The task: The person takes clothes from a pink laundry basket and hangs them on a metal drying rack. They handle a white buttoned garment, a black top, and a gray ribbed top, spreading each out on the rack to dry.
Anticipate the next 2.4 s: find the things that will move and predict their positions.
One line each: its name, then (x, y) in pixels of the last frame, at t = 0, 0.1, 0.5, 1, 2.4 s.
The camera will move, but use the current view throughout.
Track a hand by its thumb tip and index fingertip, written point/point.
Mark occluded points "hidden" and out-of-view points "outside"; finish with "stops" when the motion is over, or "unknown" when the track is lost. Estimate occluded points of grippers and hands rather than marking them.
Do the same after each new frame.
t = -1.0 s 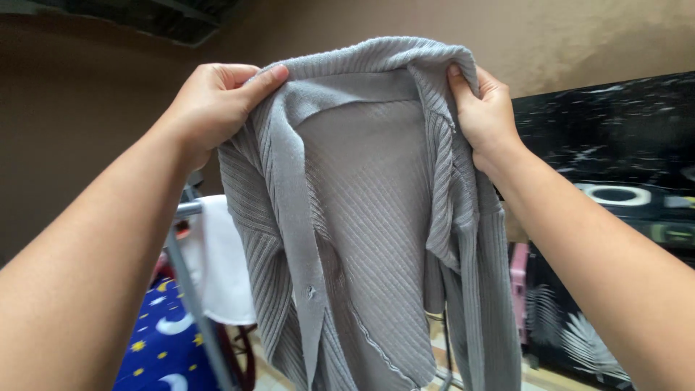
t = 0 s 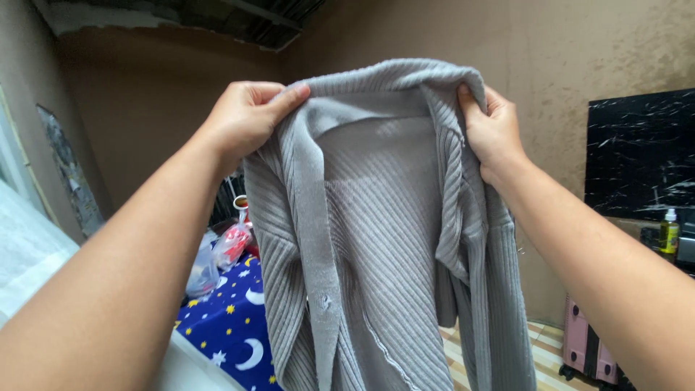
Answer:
gray ribbed cardigan: (383, 231) (389, 235) (396, 234) (414, 214) (458, 177)
left hand: (307, 95)/(308, 111) (312, 101)/(312, 116) (334, 100)/(333, 115) (351, 96)/(349, 110) (406, 74)/(405, 86)
right hand: (465, 83)/(456, 94) (468, 90)/(459, 99) (483, 92)/(472, 99) (498, 81)/(487, 88) (540, 53)/(530, 61)

